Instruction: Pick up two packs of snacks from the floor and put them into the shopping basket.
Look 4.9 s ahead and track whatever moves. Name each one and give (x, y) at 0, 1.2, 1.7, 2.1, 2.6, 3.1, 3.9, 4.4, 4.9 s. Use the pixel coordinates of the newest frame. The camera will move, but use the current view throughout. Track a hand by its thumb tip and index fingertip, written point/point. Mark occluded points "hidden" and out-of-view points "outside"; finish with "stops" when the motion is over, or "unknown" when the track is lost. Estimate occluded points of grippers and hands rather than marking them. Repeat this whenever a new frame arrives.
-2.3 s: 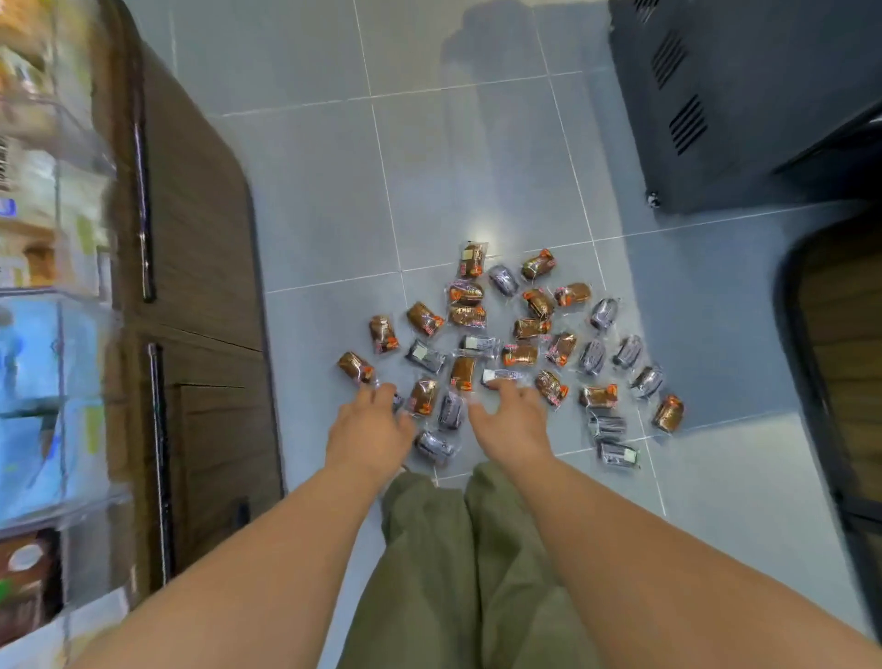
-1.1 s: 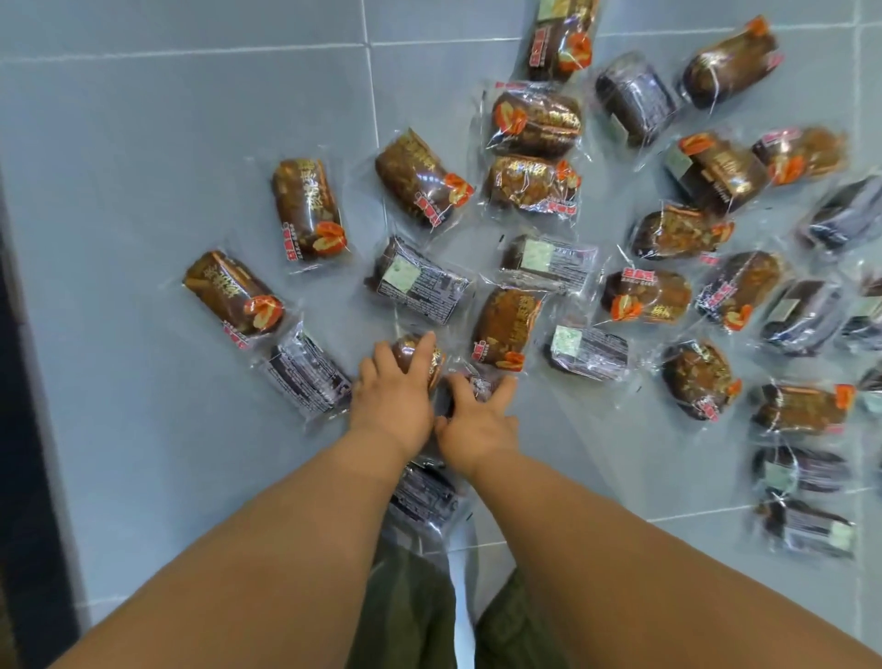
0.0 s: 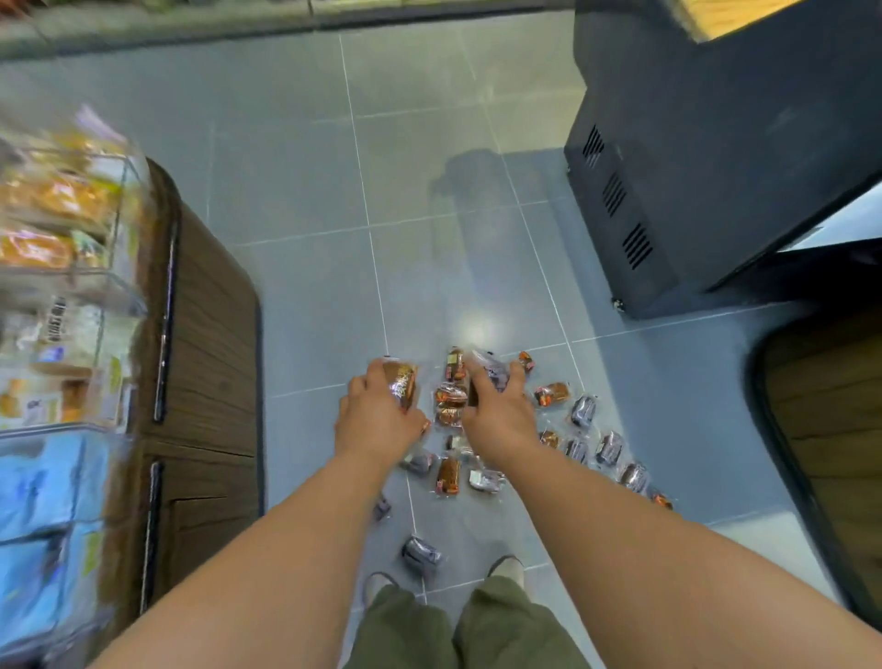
brown snack pack with orange print: (398, 382) outside outside hidden hidden hidden hidden hidden hidden
dark snack pack with white label: (487, 372) outside hidden hidden hidden hidden hidden hidden hidden
left hand: (417, 405)/(387, 363) outside outside unknown
right hand: (472, 406)/(464, 355) outside unknown

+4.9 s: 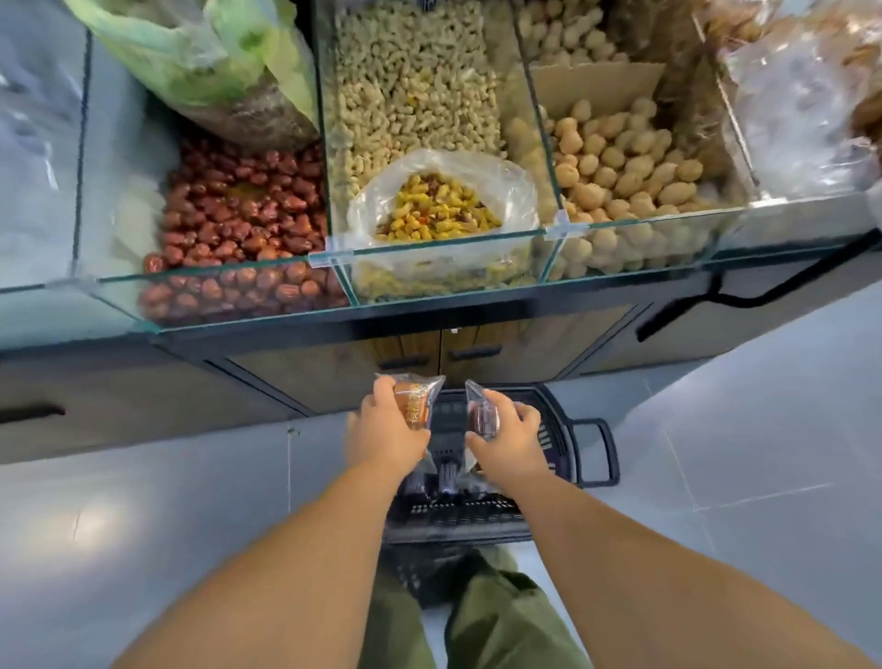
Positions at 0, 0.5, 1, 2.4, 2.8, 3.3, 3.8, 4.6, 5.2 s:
brown snack pack with orange print: (412, 401) (406, 450) (412, 452) (417, 487) (417, 487) (417, 487) (417, 487) hidden hidden
dark snack pack with white label: (481, 414) (466, 450) (446, 460) (447, 485) (447, 485) (447, 485) hidden hidden hidden
left hand: (425, 425)/(393, 382) (418, 468)/(392, 437) (422, 463)/(405, 443) (411, 425)/(409, 425) (344, 469)/(350, 476) (299, 555)/(312, 563) outside outside outside
right hand: (472, 430)/(485, 392) (455, 458)/(464, 430) (438, 466)/(443, 441) (429, 432)/(435, 419) (416, 453)/(428, 435) (378, 513)/(384, 487) outside/(174, 653) outside outside

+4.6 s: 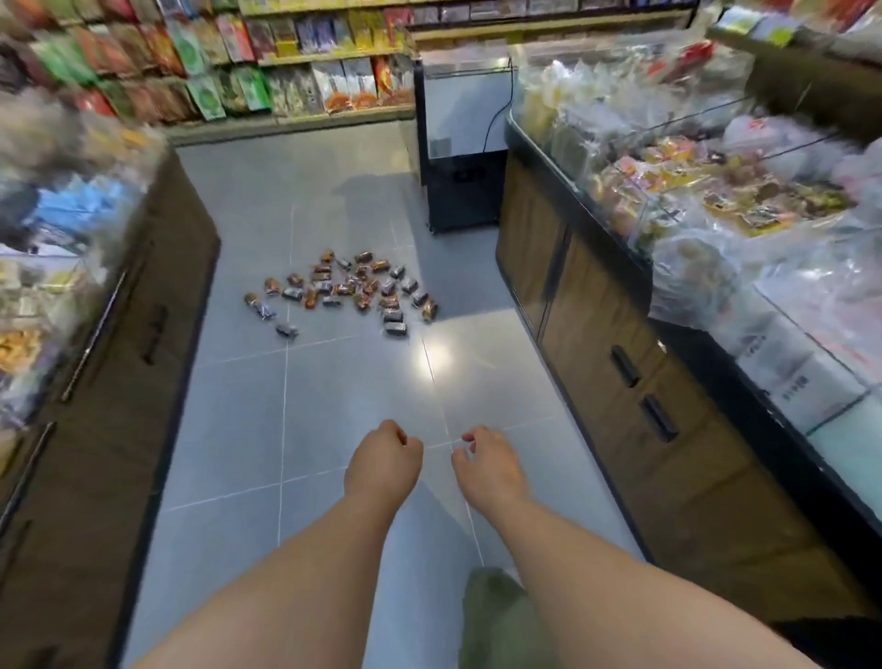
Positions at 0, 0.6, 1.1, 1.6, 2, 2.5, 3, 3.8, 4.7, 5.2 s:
dark snack pack with white label: (266, 312) (266, 312) (266, 312) (266, 312) (266, 312) (266, 312) (266, 312) (263, 311) (246, 234) (224, 163)
brown snack pack with orange print: (310, 298) (310, 298) (310, 298) (310, 298) (310, 298) (310, 298) (310, 298) (311, 297) (268, 221) (248, 154)
left hand: (405, 437)/(403, 446) (365, 325)/(364, 332) (274, 260)/(273, 265) (230, 201)/(231, 205) (218, 183)/(218, 189) (198, 182)/(197, 189) (235, 229)/(234, 235) (274, 307)/(265, 304) (247, 233)/(239, 231) (228, 163)/(220, 161)
right hand: (459, 445)/(465, 436) (420, 310)/(422, 311) (317, 248)/(323, 253) (266, 189)/(271, 195) (251, 169)/(257, 176) (244, 167)/(251, 174) (270, 220)/(279, 226) (299, 300)/(313, 294) (264, 224)/(271, 216) (244, 158)/(252, 149)

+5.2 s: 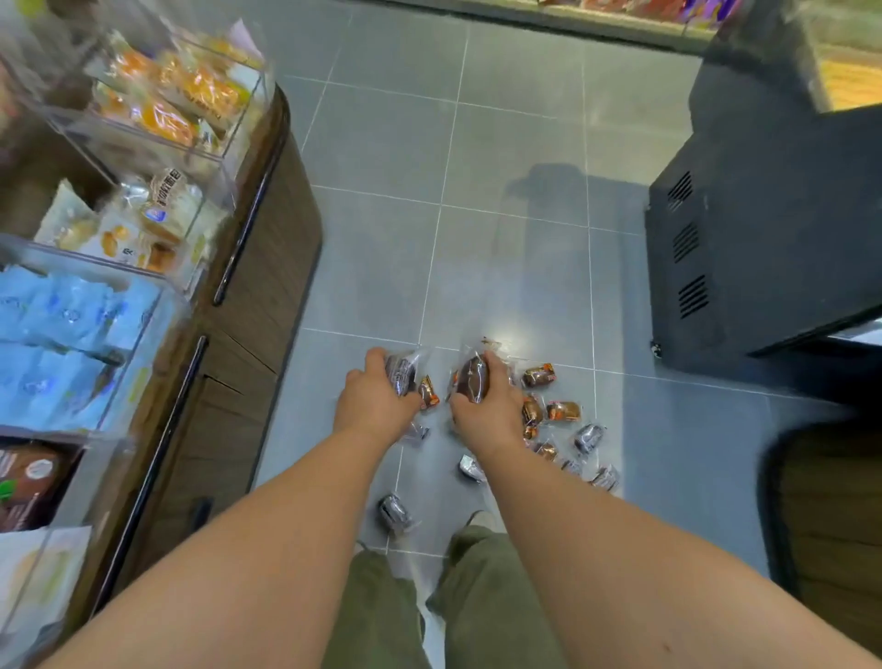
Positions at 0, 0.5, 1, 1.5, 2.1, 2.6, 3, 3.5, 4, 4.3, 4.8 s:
dark snack pack with white label: (401, 372) (414, 407) (556, 629) outside hidden hidden hidden hidden hidden hidden hidden
brown snack pack with orange print: (474, 378) (534, 454) outside outside hidden hidden hidden hidden hidden hidden hidden
left hand: (416, 395)/(391, 357) (426, 444)/(395, 384) outside/(543, 585) outside unknown
right hand: (462, 393)/(485, 346) (501, 475)/(566, 421) outside outside unknown

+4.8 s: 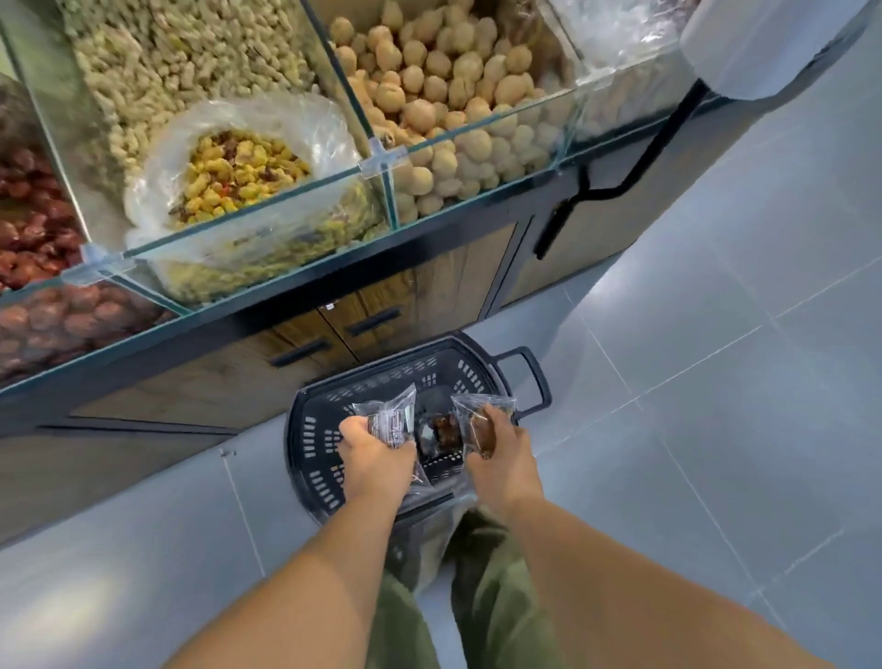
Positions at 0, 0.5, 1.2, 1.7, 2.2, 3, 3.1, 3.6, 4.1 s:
dark snack pack with white label: (390, 421) (411, 408) (425, 419) (423, 425) (431, 439) (431, 439) (431, 439) hidden hidden
brown snack pack with orange print: (482, 429) (460, 402) (454, 411) (453, 421) (455, 432) (455, 432) (455, 432) hidden hidden
left hand: (410, 441)/(372, 426) (425, 414)/(394, 399) (435, 422)/(414, 415) (426, 437)/(421, 432) (402, 388)/(400, 398) (271, 521)/(289, 542) (257, 565)/(280, 586) outside outside
right hand: (472, 447)/(484, 402) (454, 413)/(455, 378) (447, 417)/(453, 394) (453, 434)/(448, 415) (432, 387)/(432, 381) (389, 469)/(383, 468) (393, 485)/(404, 513) outside outside

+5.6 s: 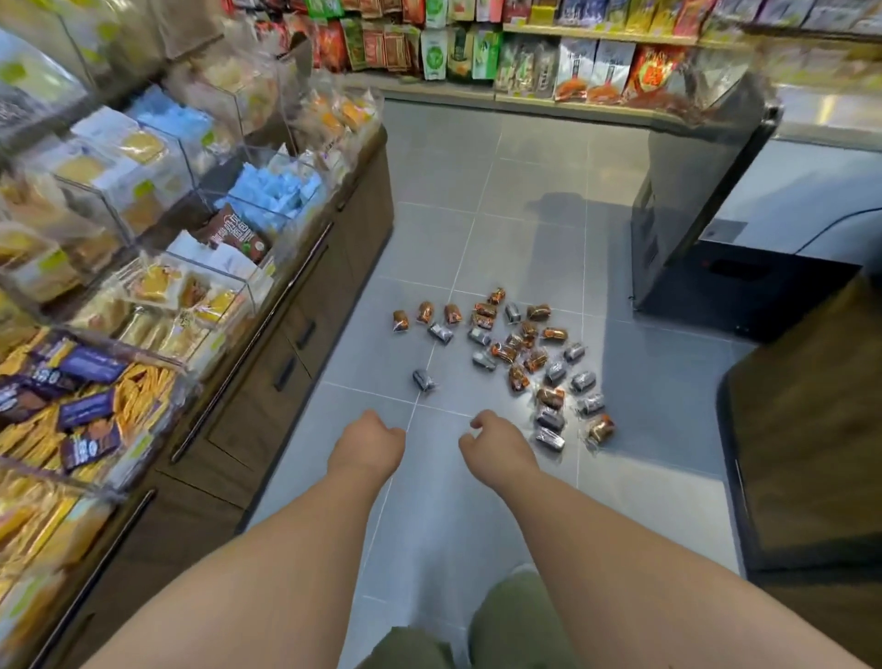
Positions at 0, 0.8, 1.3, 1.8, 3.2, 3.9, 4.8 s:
brown snack pack with orange print: (401, 320) (401, 320) (401, 320) (401, 320) (397, 291) (402, 162) (462, 163)
dark snack pack with white label: (440, 332) (440, 332) (440, 332) (440, 332) (429, 292) (443, 162) (491, 194)
left hand: (384, 429)/(376, 434) (391, 235)/(380, 237) (381, 206)/(371, 210) (400, 259)/(390, 263) (403, 294)/(391, 283) (410, 168)/(388, 152) (457, 172)/(457, 149)
right hand: (469, 429)/(474, 417) (438, 228)/(442, 230) (418, 197)/(426, 200) (425, 253)/(435, 256) (430, 292)/(436, 289) (441, 156)/(453, 158) (488, 186)/(512, 197)

